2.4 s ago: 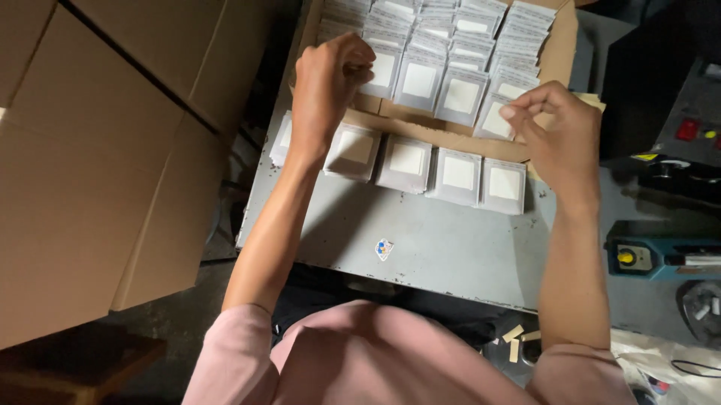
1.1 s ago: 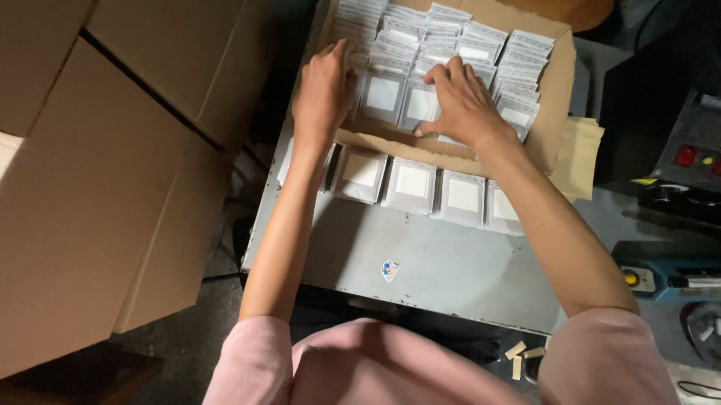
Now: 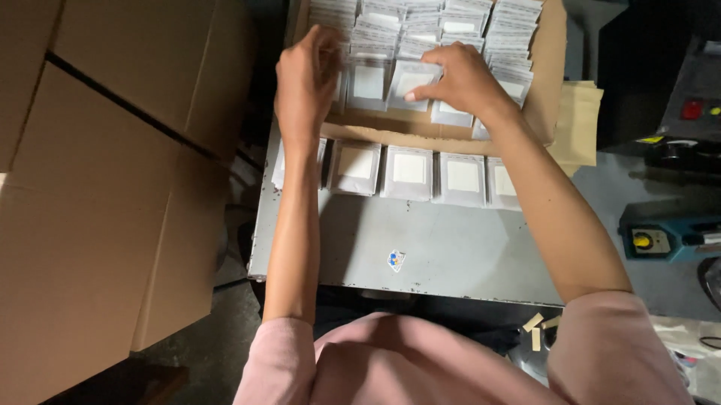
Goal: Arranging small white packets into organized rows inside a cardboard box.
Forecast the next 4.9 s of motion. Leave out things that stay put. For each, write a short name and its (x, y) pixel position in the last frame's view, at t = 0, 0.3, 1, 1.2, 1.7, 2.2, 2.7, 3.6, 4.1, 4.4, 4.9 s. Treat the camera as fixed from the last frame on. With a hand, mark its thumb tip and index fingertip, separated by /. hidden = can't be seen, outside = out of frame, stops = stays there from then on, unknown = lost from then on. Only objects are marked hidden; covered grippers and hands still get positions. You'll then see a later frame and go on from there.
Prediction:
small bunch of white packets: (412, 85) (449, 55) (486, 101) (495, 104) (496, 133) (482, 139) (477, 160) (487, 134) (486, 112) (492, 127) (494, 131)
left hand: (328, 64)/(341, 52) (334, 66)/(354, 45) (473, 135)/(459, 111) (471, 134)/(466, 104) (484, 134)/(475, 135) (471, 113)/(470, 124) (474, 118)/(477, 131) (483, 139)/(472, 116) (481, 133)/(463, 119) (477, 122)/(468, 112) (477, 134)/(472, 119)
right hand: (407, 99)/(437, 84) (438, 69)/(445, 48) (484, 126)/(506, 96) (494, 125)/(509, 105) (497, 125)/(504, 122) (495, 124)/(495, 124) (488, 145)/(486, 141) (507, 121)/(505, 121) (502, 120)/(506, 115) (509, 119)/(505, 111) (512, 114)/(514, 123)

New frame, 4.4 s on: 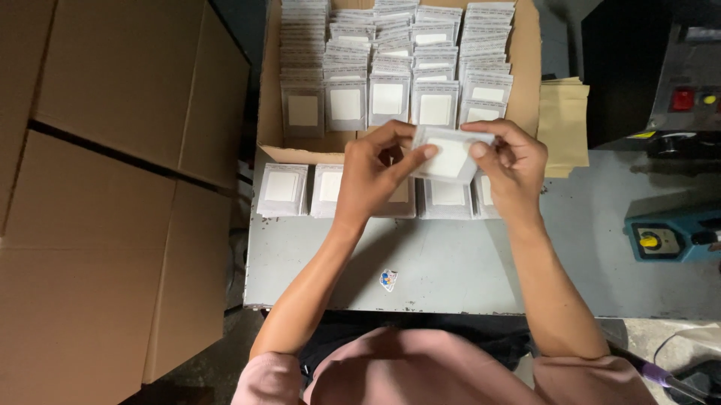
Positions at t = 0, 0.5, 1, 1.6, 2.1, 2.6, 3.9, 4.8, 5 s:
small bunch of white packets: (448, 155) (453, 157) (452, 154) (447, 146) (437, 139) (428, 139) (447, 152) (505, 176) (540, 189)
left hand: (435, 150)/(426, 140) (438, 161)/(431, 146) (437, 160)/(430, 145) (439, 159)/(427, 130) (419, 137)/(397, 101) (412, 143)/(381, 93) (436, 174)/(413, 130) (466, 206)/(435, 200) (453, 197)/(451, 194)
right hand: (470, 142)/(468, 132) (477, 133)/(481, 142) (471, 141)/(476, 144) (475, 135)/(479, 142) (463, 147)/(474, 112) (440, 156)/(481, 104) (428, 170)/(442, 154) (519, 189)/(521, 187) (558, 198)/(561, 190)

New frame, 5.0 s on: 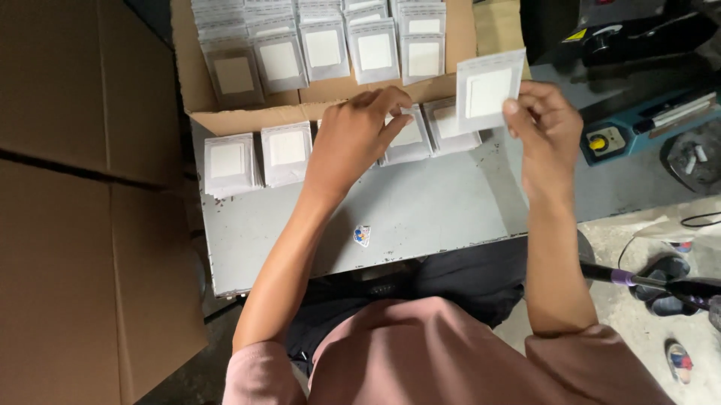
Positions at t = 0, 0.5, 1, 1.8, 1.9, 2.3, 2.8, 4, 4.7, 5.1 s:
small bunch of white packets: (489, 91) (459, 115) (459, 115) (433, 107) stops
white packets with thread mark: (424, 58) (424, 58) (424, 58) (424, 58) (424, 58) (424, 58) (424, 58) (417, 51) (343, 53) (329, 64)
left hand: (404, 118)/(401, 113) (395, 138)/(404, 117) (404, 146)/(409, 117) (384, 119)/(393, 107) (387, 106)/(393, 99) (326, 54)/(327, 45) (295, 51)/(291, 41) (318, 60)/(312, 48) (329, 50)/(307, 35) (285, 21)/(293, 37)
right hand: (507, 98)/(509, 91) (478, 119)/(485, 107) (474, 123)/(481, 117) (416, 155)/(417, 135) (409, 155)/(408, 138) (404, 155)/(407, 131) (421, 20)/outside (422, 41)/(409, 24) (323, 29)/(329, 22) (316, 17)/(315, 27)

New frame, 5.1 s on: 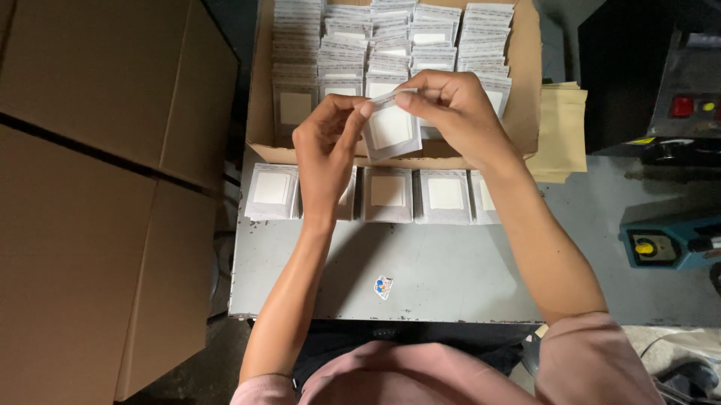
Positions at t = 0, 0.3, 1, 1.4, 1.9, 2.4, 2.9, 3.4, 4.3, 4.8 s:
white packets with thread mark: (391, 125) (388, 107) (368, 85) (374, 102) (378, 96) (386, 89) (397, 85) (385, 96) (384, 96) (379, 113)
left hand: (370, 104)/(371, 113) (385, 122)/(367, 122) (354, 101)/(337, 77) (350, 99)/(360, 101) (377, 114)/(354, 88) (386, 120)/(358, 84) (386, 115)/(365, 81) (385, 117)/(374, 105) (362, 106)/(355, 92) (352, 101)/(343, 88)
right hand: (396, 97)/(392, 104) (409, 76)/(404, 88) (390, 112)/(390, 94) (378, 106)/(392, 123) (393, 99)/(403, 117) (400, 94)/(401, 91) (394, 104)/(405, 101) (395, 113)/(398, 111) (381, 141)/(383, 90) (373, 125)/(388, 129)

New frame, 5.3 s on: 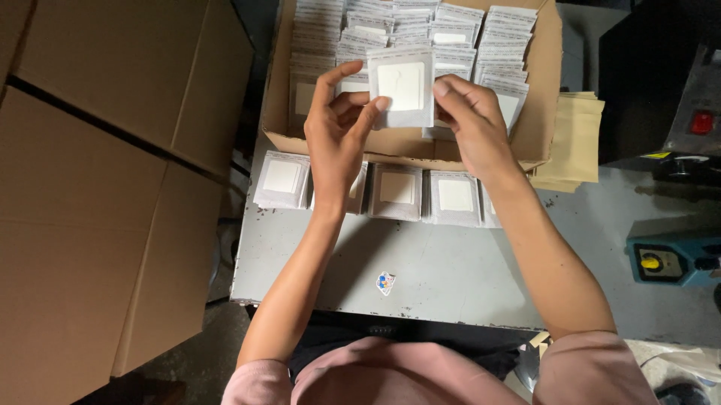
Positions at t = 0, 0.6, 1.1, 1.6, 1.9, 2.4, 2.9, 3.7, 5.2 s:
white packets with thread mark: (401, 87) (409, 102) (396, 87) (406, 83) (402, 79) (410, 82) (410, 101) (386, 141) (217, 298)
left hand: (386, 98)/(361, 69) (417, 125)/(410, 99) (398, 108)/(381, 88) (397, 110)/(382, 89) (404, 116)/(384, 96) (396, 112)/(380, 80) (397, 109)/(388, 116) (358, 153)/(348, 152) (185, 301)/(176, 298)
right hand: (436, 85)/(428, 109) (409, 112)/(427, 101) (421, 96)/(428, 92) (424, 97)/(427, 85) (412, 107)/(428, 109) (404, 119)/(407, 89) (412, 105)/(407, 105) (410, 134)/(424, 142) (268, 287)/(269, 271)

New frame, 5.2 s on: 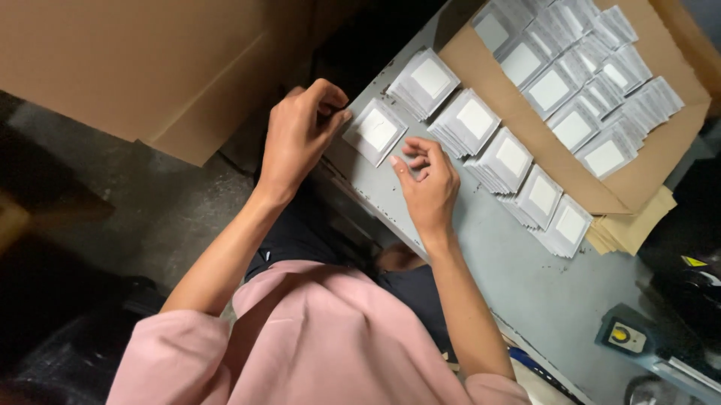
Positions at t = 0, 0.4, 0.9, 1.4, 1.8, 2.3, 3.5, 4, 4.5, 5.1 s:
white packets with thread mark: (375, 130) (381, 126) (389, 127) (410, 141) stops
small bunch of white packets: (520, 63) (520, 63) (520, 63) (520, 63) (520, 63) (503, 55) (546, 13) (574, 141) (574, 163) (591, 177)
left hand: (347, 113)/(342, 103) (361, 128)/(366, 107) (379, 118)/(378, 96) (538, 91)/(541, 71) (561, 8)/outside (523, 21)/outside outside (667, 129)/(633, 136) (680, 136)/(648, 153) outside/(693, 158)
right hand: (393, 158)/(409, 144) (380, 162)/(404, 138) (393, 160)/(410, 142) (665, 166)/(696, 154) (666, 137)/(676, 127) (539, 47)/(551, 20) (566, 31)/(585, 23) (660, 126)/(650, 136) (679, 170)/(658, 166) (666, 180)/(662, 177)

